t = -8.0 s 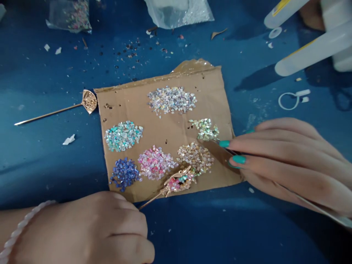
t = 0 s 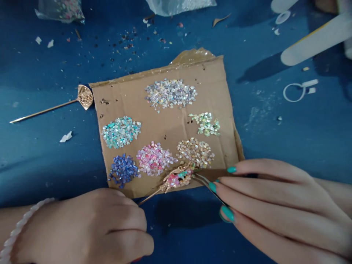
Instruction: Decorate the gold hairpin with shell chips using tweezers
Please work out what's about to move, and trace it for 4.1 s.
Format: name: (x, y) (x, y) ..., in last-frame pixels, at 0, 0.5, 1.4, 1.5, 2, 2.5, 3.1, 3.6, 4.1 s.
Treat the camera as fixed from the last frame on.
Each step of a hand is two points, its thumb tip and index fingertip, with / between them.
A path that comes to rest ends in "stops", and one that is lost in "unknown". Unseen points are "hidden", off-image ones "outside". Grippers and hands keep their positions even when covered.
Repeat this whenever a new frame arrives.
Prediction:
curved metal tweezers: (219, 199) (219, 199) (233, 195) (291, 202) (257, 113) (207, 72) (203, 72) stops
gold hairpin with colorful shell chips: (177, 178) (177, 178) (179, 178) (178, 179) (178, 180) (181, 182) stops
left hand: (130, 238)/(150, 251) (133, 234)/(147, 255) (131, 237)/(144, 256) (130, 238)/(143, 259) (136, 239)/(145, 252) (145, 262)/(143, 253) (145, 263)/(138, 256) (141, 257)/(141, 256) (137, 254)/(141, 254)
right hand: (232, 218)/(223, 222) (231, 222)/(225, 224) (234, 198)/(243, 214) (231, 192)/(233, 205) (209, 125)/(215, 120) (169, 94)/(170, 92) stops

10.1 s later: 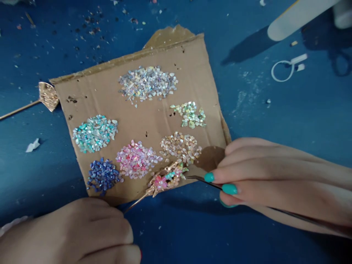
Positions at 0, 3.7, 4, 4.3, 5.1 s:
curved metal tweezers: hidden (267, 214) (267, 213) (268, 213) (281, 233)

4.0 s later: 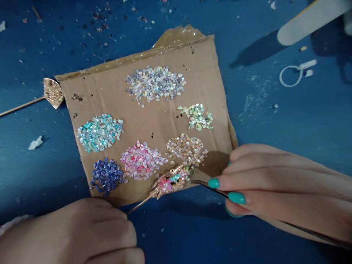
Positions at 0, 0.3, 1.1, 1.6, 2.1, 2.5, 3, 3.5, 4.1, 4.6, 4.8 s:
curved metal tweezers: (275, 219) (276, 219) (295, 241) hidden hidden outside outside outside outside outside outside
right hand: (234, 218)/(223, 203) (237, 207)/(227, 206) (242, 247)/(240, 229) unknown

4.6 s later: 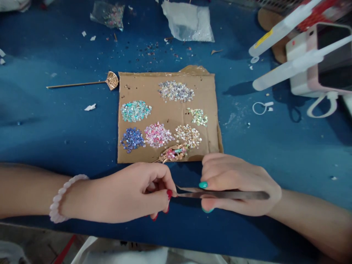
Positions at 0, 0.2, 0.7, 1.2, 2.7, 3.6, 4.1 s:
curved metal tweezers: (223, 195) (225, 195) (225, 221) (224, 222) (227, 218) (225, 220) (228, 219)
right hand: (201, 211)/(208, 197) (203, 208)/(210, 197) (203, 208)/(214, 214) (200, 211)/(212, 211) (204, 218)/(212, 209) (203, 219)/(209, 211) (207, 223)/(213, 209)

